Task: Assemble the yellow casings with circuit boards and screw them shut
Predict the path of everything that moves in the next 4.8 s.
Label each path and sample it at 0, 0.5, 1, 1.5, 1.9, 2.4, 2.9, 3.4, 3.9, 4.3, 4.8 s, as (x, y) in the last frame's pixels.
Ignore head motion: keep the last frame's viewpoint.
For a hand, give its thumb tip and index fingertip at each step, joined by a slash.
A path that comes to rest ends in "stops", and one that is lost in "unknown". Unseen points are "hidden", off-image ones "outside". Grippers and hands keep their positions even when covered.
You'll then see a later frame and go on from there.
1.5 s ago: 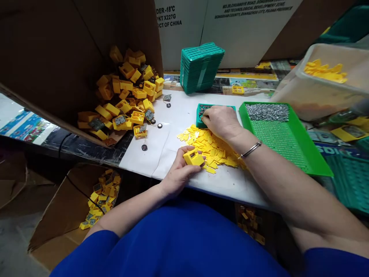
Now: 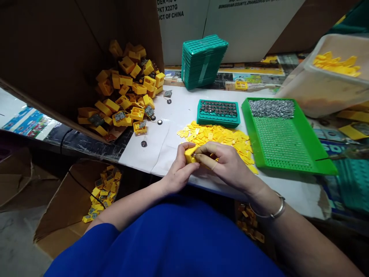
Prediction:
gray electric screwdriver: (355, 152) (355, 152) (355, 152) (355, 152) (355, 152) (355, 152) (355, 152) outside outside outside outside
yellow plastic casing: (191, 155) (191, 161) (193, 163) (205, 173) (214, 168) (211, 170) (218, 173) (235, 174) (234, 173) (233, 170) (231, 170)
small yellow cover plate: hidden (208, 163) (213, 165) (216, 175) (217, 166) (215, 167) (220, 168) (238, 168) (236, 168) (234, 165) (233, 165)
left hand: (200, 165)/(194, 148) (194, 159)/(196, 153) (197, 158)/(198, 155) (211, 169)/(215, 169) (221, 172)/(220, 163) (217, 176)/(220, 167) (229, 173)/(224, 168) (260, 177)/(242, 171) (255, 174)/(240, 170) (241, 169)/(238, 165) (239, 170)/(238, 165)
right hand: (197, 156)/(196, 160) (201, 155)/(203, 155) (216, 167)/(215, 171) (222, 185)/(208, 180) (222, 166)/(217, 158) (214, 167)/(211, 165) (278, 158)/(284, 143) outside outside outside (357, 143)/(319, 140)

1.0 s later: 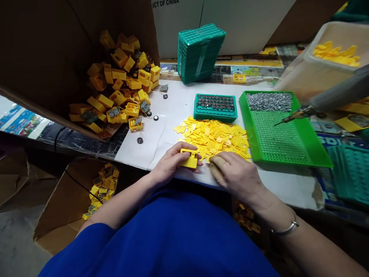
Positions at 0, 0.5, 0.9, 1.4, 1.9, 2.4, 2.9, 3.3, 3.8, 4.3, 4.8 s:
gray electric screwdriver: (337, 95) (337, 95) (337, 95) (337, 95) (337, 95) outside outside outside outside (341, 143) (342, 141)
yellow plastic casing: (189, 158) (202, 169) (210, 163) (208, 165) (214, 169) (231, 169) (230, 168) (229, 165) stops
small yellow cover plate: (209, 160) (212, 170) (213, 161) (211, 162) (216, 163) (234, 163) (232, 162) (231, 160) stops
left hand: (193, 153)/(195, 151) (207, 164)/(211, 164) (217, 167)/(216, 158) (213, 171)/(216, 162) (225, 168)/(220, 163) (255, 171)/(238, 165) (251, 168)/(236, 164) (237, 164)/(235, 159) stops
right hand: (213, 162)/(212, 166) (218, 180)/(205, 175) (218, 161)/(213, 153) (211, 162)/(207, 160) (274, 152)/(280, 136) outside outside outside (356, 134)/(316, 132) (344, 136)/(300, 135) (318, 130)/(297, 131)

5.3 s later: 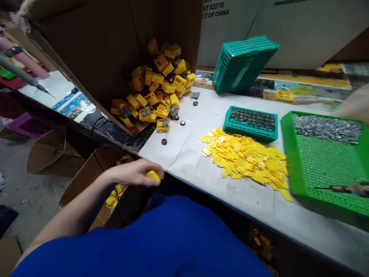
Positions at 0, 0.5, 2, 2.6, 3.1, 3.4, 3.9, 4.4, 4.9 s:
yellow plastic casing: (163, 126) (164, 125) (195, 156) (194, 153) (187, 161) (186, 165) (214, 177) (220, 175) (217, 171)
small circuit board: (166, 123) hidden (198, 150) (209, 154) (201, 163) (203, 164) (218, 162) (227, 162) (238, 162)
round black buzzer: (164, 142) (164, 142) (224, 157) (215, 160) (216, 184) (220, 180) (226, 178) (225, 180) hidden
left hand: (162, 186)/(164, 183) (163, 130)/(166, 125) (186, 156)/(190, 157) (188, 159)/(186, 158) (189, 175)/(192, 150) (184, 170)/(190, 160) (218, 192)/(215, 171) (232, 195)/(228, 170) (223, 179)/(221, 164)

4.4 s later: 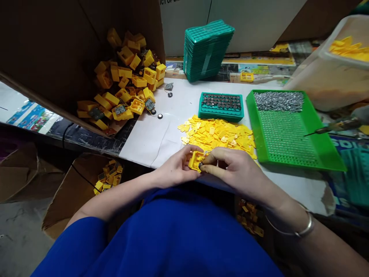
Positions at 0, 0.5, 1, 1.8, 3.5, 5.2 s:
yellow plastic casing: (197, 162) (193, 158) (193, 157) (200, 153) (221, 164) (235, 167)
small circuit board: (200, 148) (207, 146) (212, 163) (201, 172) (221, 163) (236, 166)
round black buzzer: (201, 165) hidden hidden (204, 156) hidden hidden
left hand: (208, 178)/(203, 155) (197, 165)/(197, 150) (204, 163)/(195, 148) (207, 161)/(205, 145) (223, 165)/(227, 155) (238, 167)/(241, 160)
right hand: (203, 164)/(206, 169) (211, 161)/(208, 152) (221, 170)/(218, 162) (219, 184)/(201, 176) unknown

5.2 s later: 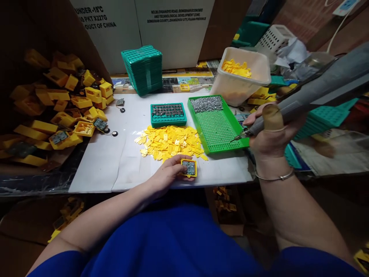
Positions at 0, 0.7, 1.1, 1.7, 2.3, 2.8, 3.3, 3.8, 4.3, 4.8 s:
gray electric screwdriver: hidden (245, 133) (246, 133) (243, 134) (247, 136) (244, 135) (244, 137) (241, 136) (245, 128) (260, 109)
yellow plastic casing: (189, 168) (190, 169) (190, 169) (190, 169) (189, 168) (189, 169) (189, 168) (189, 168) (190, 167) (166, 165)
left hand: (189, 168)/(192, 160) (188, 169)/(193, 160) (188, 169)/(193, 160) (189, 170)/(193, 161) (188, 169)/(192, 160) (188, 169)/(193, 160) (188, 169)/(192, 161) (189, 169)/(192, 161) (190, 169)/(191, 160) (172, 166)/(170, 160)

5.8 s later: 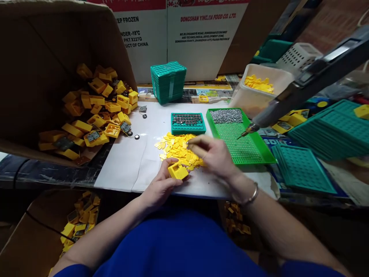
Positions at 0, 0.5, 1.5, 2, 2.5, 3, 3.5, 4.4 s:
yellow plastic casing: (178, 171) (175, 171) (175, 175) (175, 169) (174, 171) (163, 173) (172, 172) (179, 176)
left hand: (183, 182)/(177, 162) (186, 181)/(177, 162) (177, 170)/(177, 167) (182, 177)/(175, 160) (182, 178)/(178, 163) (165, 167)/(165, 161) (175, 167)/(174, 163) (183, 170)/(184, 168)
right hand: (188, 145)/(185, 145) (180, 172)/(179, 173) (202, 120)/(200, 124) (179, 162)/(181, 167) (177, 169)/(178, 169) (188, 168)/(182, 168) (189, 163)/(188, 162) (191, 180)/(188, 179)

